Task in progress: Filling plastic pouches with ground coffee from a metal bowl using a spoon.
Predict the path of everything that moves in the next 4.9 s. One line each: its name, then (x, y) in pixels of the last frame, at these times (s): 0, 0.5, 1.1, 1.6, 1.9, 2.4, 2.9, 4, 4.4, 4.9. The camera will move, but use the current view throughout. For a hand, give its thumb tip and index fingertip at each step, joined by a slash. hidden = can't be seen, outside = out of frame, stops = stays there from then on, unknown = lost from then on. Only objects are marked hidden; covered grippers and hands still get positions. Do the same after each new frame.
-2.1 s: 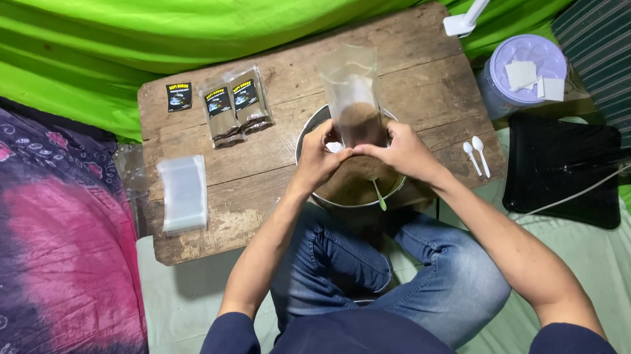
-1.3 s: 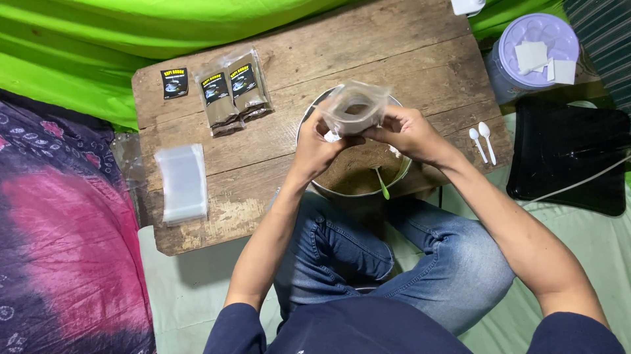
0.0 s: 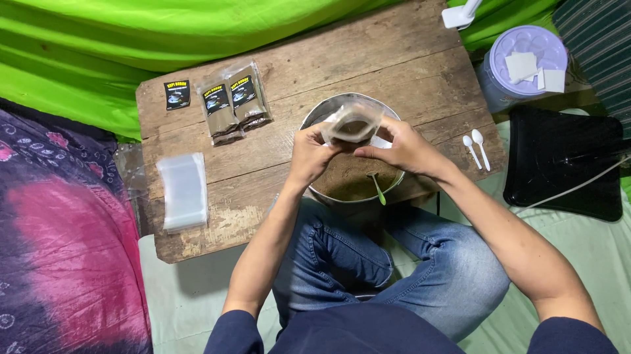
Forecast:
clear plastic pouch with ground coffee: (352, 126) (355, 113) (349, 127) (347, 130) (347, 110) (352, 110) (348, 121) (350, 114) (312, 120) (313, 122)
left hand: (358, 142)/(351, 132) (357, 145)/(350, 123) (356, 141)/(340, 104) (350, 142)/(340, 115) (355, 139)/(349, 118) (352, 142)/(344, 115) (359, 146)/(344, 112) (373, 148)/(324, 95) (353, 134)/(296, 95) (350, 128)/(306, 101)
right hand: (357, 155)/(352, 111) (360, 151)/(357, 131) (358, 160)/(361, 95) (364, 143)/(355, 111) (365, 143)/(356, 125) (367, 142)/(362, 133) (357, 154)/(359, 110) (367, 138)/(362, 133) (367, 212)/(366, 164) (380, 197)/(380, 195)

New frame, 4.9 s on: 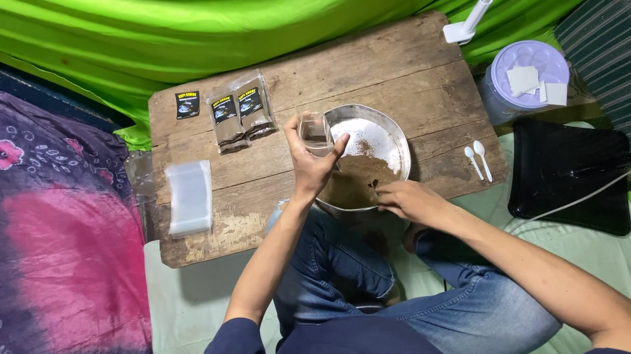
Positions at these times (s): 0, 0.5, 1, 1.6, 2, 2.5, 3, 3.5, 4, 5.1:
clear plastic pouch with ground coffee: (315, 133) (325, 140) (323, 138) (332, 140) (347, 145) (343, 145) (333, 145) (336, 141) (337, 141) (348, 144)
long metal spoon: (378, 190) (377, 171) (373, 175) (399, 123) (402, 98) (386, 115) (367, 177) (365, 179) (390, 148) (360, 140)
left hand: (351, 140)/(309, 113) (353, 145)/(326, 116) (363, 152)/(321, 115) (361, 152)/(330, 116) (371, 160)/(345, 122) (367, 151)/(347, 123) (359, 149)/(335, 124) (363, 148)/(336, 118) (361, 156)/(336, 118) (367, 160)/(347, 121)
right hand: (381, 207)/(382, 206) (382, 169)/(375, 162) (381, 174)/(377, 168) (424, 113)/(422, 103) (418, 90)/(421, 79) (425, 104)/(427, 95) (375, 171)/(371, 166) (368, 177)/(365, 173) (410, 137)/(409, 125) (378, 139)/(375, 137)

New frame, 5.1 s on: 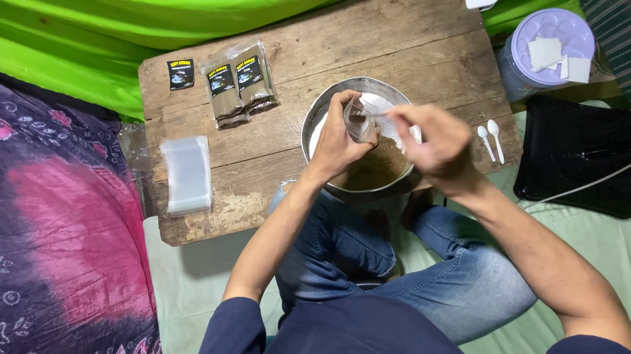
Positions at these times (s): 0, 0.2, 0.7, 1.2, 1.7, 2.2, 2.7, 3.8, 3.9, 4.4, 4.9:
clear plastic pouch with ground coffee: (359, 119) (346, 115) (342, 114) (333, 109) (338, 112) (342, 113) (341, 114) (357, 115) (354, 115) (349, 114) (341, 109)
long metal spoon: (380, 115) (414, 87) (378, 161) (360, 165) (379, 164) (386, 153) (386, 150) (394, 87) (423, 70) (385, 145) (376, 153)
left hand: (380, 136)/(359, 93) (371, 128)/(348, 87) (366, 122)/(343, 90) (361, 116)/(330, 83) (364, 120)/(334, 86) (366, 123)/(339, 85) (366, 124)/(336, 85) (376, 133)/(354, 92) (376, 128)/(355, 93) (373, 125)/(348, 91) (371, 120)/(337, 83)
right hand: (395, 114)/(392, 111) (453, 76)/(460, 67) (384, 161)/(379, 155) (373, 162)/(365, 162) (387, 157)/(377, 153) (391, 145)/(387, 138) (391, 144)/(388, 139) (429, 76)/(429, 78) (459, 59)/(467, 61) (394, 138)/(395, 134) (385, 145)/(383, 141)

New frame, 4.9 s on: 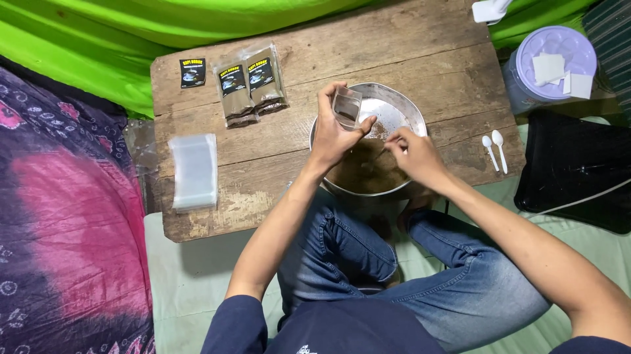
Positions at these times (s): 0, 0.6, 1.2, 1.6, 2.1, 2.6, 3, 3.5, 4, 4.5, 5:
clear plastic pouch with ground coffee: (347, 109) (361, 114) (355, 114) (352, 114) (355, 115) (356, 110) (351, 114) stops
long metal spoon: (380, 154) (431, 85) (419, 88) (388, 163) (383, 164) (381, 160) (376, 157) (376, 163) (374, 168) (380, 159) (384, 151)
left hand: (377, 121)/(344, 84) (373, 134)/(356, 89) (376, 127)/(356, 91) (372, 120)/(350, 93) (379, 124)/(355, 92) (379, 122)/(355, 90) (376, 121)/(351, 92) (374, 123)/(352, 95) (372, 122)/(350, 93) (374, 123)/(352, 103) (374, 124)/(355, 96)
right hand: (388, 147)/(386, 143) (461, 74)/(470, 60) (456, 79)/(458, 74) (395, 163)/(394, 160) (390, 161)/(387, 157) (389, 167)/(387, 162) (383, 161)/(381, 158) (388, 170)/(381, 164) (386, 174)/(375, 165) (391, 163)/(381, 159) (398, 143)/(391, 140)

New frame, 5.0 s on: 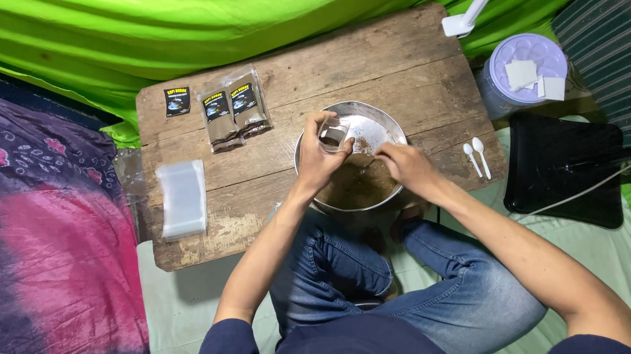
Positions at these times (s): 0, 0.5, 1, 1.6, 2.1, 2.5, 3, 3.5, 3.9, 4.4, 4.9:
clear plastic pouch with ground coffee: (333, 136) (333, 134) (331, 133) (331, 134) (330, 133) (335, 137) (352, 143) (336, 138) stops
long metal spoon: (370, 165) (381, 165) (367, 147) (361, 169) (373, 152) (404, 111) (357, 143) (362, 177) (356, 185) (358, 189) (366, 176)
left hand: (355, 142)/(335, 116) (356, 141)/(333, 114) (355, 141)/(331, 113) (355, 142)/(330, 113) (353, 142)/(328, 114) (353, 149)/(332, 117) (366, 163)/(348, 122) (358, 146)/(336, 118) stops
right hand: (382, 157)/(375, 154) (387, 155)/(385, 152) (373, 145)/(372, 142) (369, 170)/(365, 166) (386, 133)/(381, 129) (428, 93)/(431, 82) (365, 141)/(358, 136) (374, 168)/(370, 163) (367, 179)/(362, 174) (371, 182)/(362, 177) (377, 177)/(369, 175)

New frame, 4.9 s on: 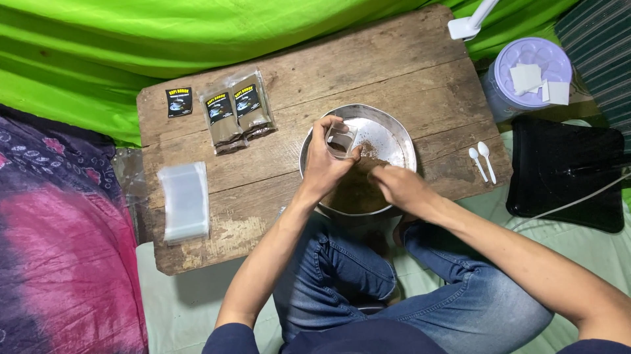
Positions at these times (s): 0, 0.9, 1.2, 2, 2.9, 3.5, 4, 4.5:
clear plastic pouch with ground coffee: (341, 142) (338, 143) (337, 141) (349, 143) (342, 142) (347, 143) (361, 141) (351, 150)
long metal spoon: (370, 179) (378, 182) (377, 184) (398, 116) (379, 183) stops
left hand: (363, 150)/(340, 120) (363, 149)/(338, 121) (361, 149)/(337, 120) (366, 158)/(346, 122) (369, 154)/(341, 121) (367, 140)/(328, 109) (353, 167)/(348, 154) (352, 163)/(346, 128)
right hand: (381, 180)/(372, 178) (382, 180)/(378, 179) (381, 181)/(378, 178) (419, 105)/(422, 99) (394, 184)/(386, 176) (351, 193)/(355, 133) (368, 176)/(358, 121) (351, 177)/(356, 115)

